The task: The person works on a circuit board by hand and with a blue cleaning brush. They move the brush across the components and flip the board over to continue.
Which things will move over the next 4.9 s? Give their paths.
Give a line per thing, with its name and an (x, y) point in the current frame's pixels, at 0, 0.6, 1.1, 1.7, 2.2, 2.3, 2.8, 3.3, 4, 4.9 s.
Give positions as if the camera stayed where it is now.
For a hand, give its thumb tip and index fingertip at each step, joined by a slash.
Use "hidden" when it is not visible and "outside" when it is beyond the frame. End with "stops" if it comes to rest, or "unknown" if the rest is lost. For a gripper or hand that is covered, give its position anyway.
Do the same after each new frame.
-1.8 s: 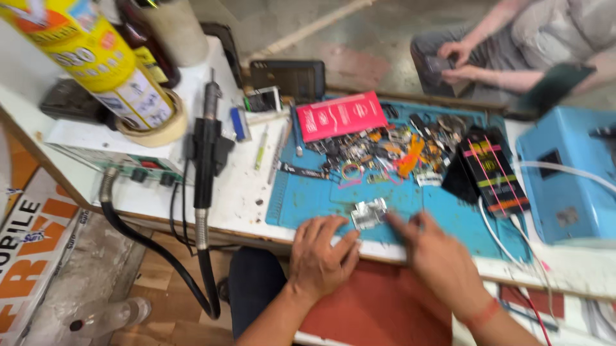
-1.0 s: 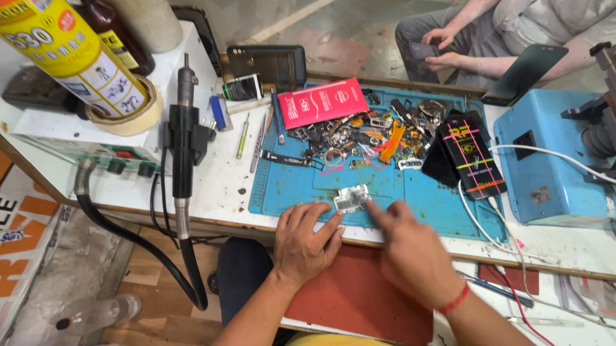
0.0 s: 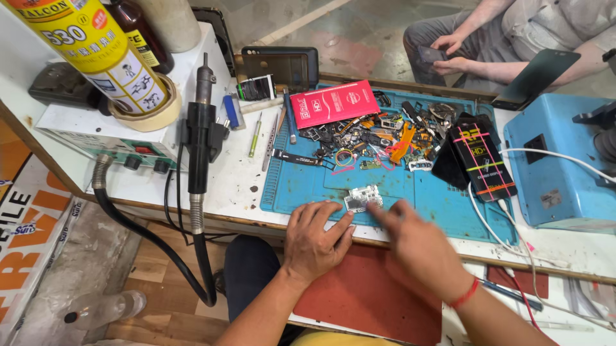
blue cleaning brush: (369, 207) (363, 202) (367, 184) (379, 198) (383, 198) (372, 208) (368, 214) (379, 209) (369, 204) (372, 210)
left hand: (350, 228)/(350, 214) (351, 226)/(353, 213) (349, 228)/(351, 215) (350, 226)/(350, 214) (350, 229)/(351, 216) (352, 226)/(351, 213) (351, 226)/(351, 213) (355, 219)/(348, 194) (359, 225)/(356, 211) (359, 223)/(358, 213)
right hand: (392, 234)/(371, 205) (399, 202)/(361, 197) (409, 188)/(374, 175) (414, 207)/(379, 192) (409, 227)/(389, 193) (399, 249)/(378, 207) (393, 252)/(371, 213) (401, 249)/(381, 211) (397, 233)/(374, 202) (401, 241)/(373, 205)

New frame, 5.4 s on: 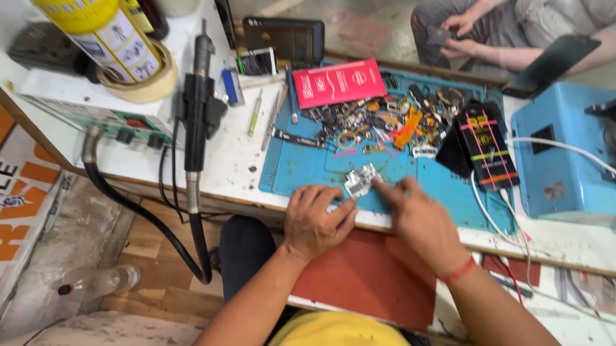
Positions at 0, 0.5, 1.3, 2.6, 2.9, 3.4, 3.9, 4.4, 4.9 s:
blue cleaning brush: (375, 181) (356, 181) (359, 188) (368, 188) (375, 171) (387, 175) (380, 187) (371, 193) (364, 199)
left hand: (353, 210)/(350, 201) (360, 209)/(345, 173) (350, 192)/(341, 173) (349, 211)/(348, 195) (350, 214)/(351, 196) (356, 217)/(356, 202) (356, 216)/(354, 202) (353, 216)/(354, 198) (350, 212)/(350, 196)
right hand: (398, 211)/(377, 180) (386, 207)/(366, 177) (393, 229)/(367, 189) (396, 226)/(370, 187) (407, 197)/(383, 169) (411, 200)/(392, 177) (405, 210)/(381, 189) (396, 217)/(375, 195) (399, 227)/(370, 200)

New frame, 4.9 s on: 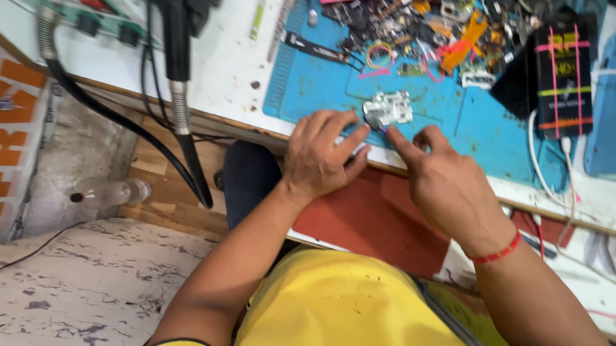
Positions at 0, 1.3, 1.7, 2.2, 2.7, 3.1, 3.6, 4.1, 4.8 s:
blue cleaning brush: (383, 128) (380, 109) (379, 111) (393, 97) (398, 104) (409, 97) (411, 93) (395, 108) (403, 101)
right hand: (422, 165)/(391, 130) (427, 125)/(391, 106) (422, 121)/(387, 108) (434, 113)/(398, 94) (437, 131)/(405, 102) (431, 124)/(417, 94) (441, 127)/(418, 93) (426, 141)/(400, 107) (433, 137)/(409, 101)

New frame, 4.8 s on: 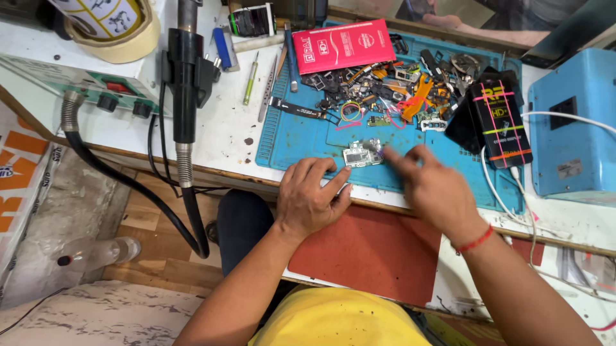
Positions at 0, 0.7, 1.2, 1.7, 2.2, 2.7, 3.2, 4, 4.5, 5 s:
blue cleaning brush: (379, 149) (368, 158) (377, 172) (377, 161) (370, 169) (358, 179) (359, 177) (378, 158) (382, 156) (385, 150)
left hand: (349, 186)/(349, 171) (355, 164)/(343, 145) (349, 181)/(344, 165) (353, 194)/(353, 183) (353, 192)/(352, 182) (351, 190)/(352, 179) (350, 190)/(352, 181) (351, 192)/(351, 182) (358, 175)/(346, 155) (355, 191)/(354, 175)
right hand: (408, 177)/(384, 149) (385, 206)/(376, 168) (392, 209)/(379, 176) (396, 200)/(382, 166) (401, 209)/(377, 172) (382, 216)/(366, 185) (384, 216)/(368, 185) (402, 201)/(385, 160) (405, 188)/(389, 156) (406, 179)/(392, 150)

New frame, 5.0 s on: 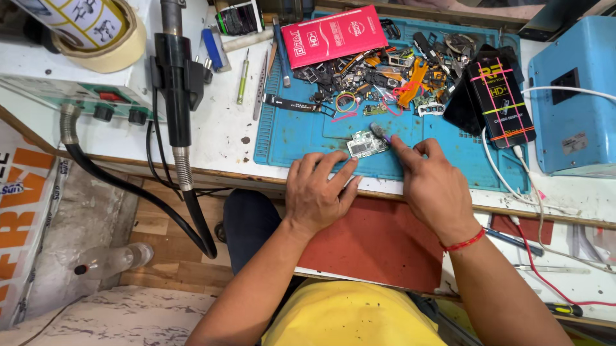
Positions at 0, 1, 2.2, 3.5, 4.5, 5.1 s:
blue cleaning brush: (385, 136) (385, 136) (374, 149) (382, 133) (377, 139) (376, 148)
right hand: (408, 164)/(392, 135) (413, 166)/(394, 139) (400, 178)/(383, 151) (409, 160)/(389, 131) (404, 166)/(383, 140) (402, 188)/(378, 144)

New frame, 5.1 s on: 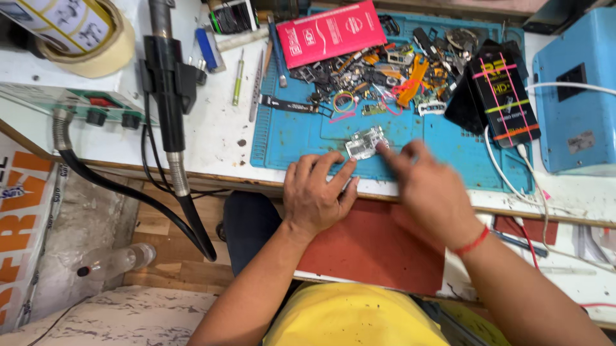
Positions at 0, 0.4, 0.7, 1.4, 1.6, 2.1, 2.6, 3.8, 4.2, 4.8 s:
blue cleaning brush: (378, 147) (380, 138) (389, 129) (376, 143) (359, 154) (357, 155) (369, 150) (378, 152) (389, 129) (364, 152)
right hand: (405, 188)/(380, 143) (409, 168)/(385, 139) (412, 153)/(396, 128) (406, 174)/(382, 143) (395, 191)/(369, 156) (395, 191)/(366, 155) (399, 193)/(373, 149) (409, 183)/(381, 151) (419, 159)/(395, 130) (400, 178)/(373, 155)

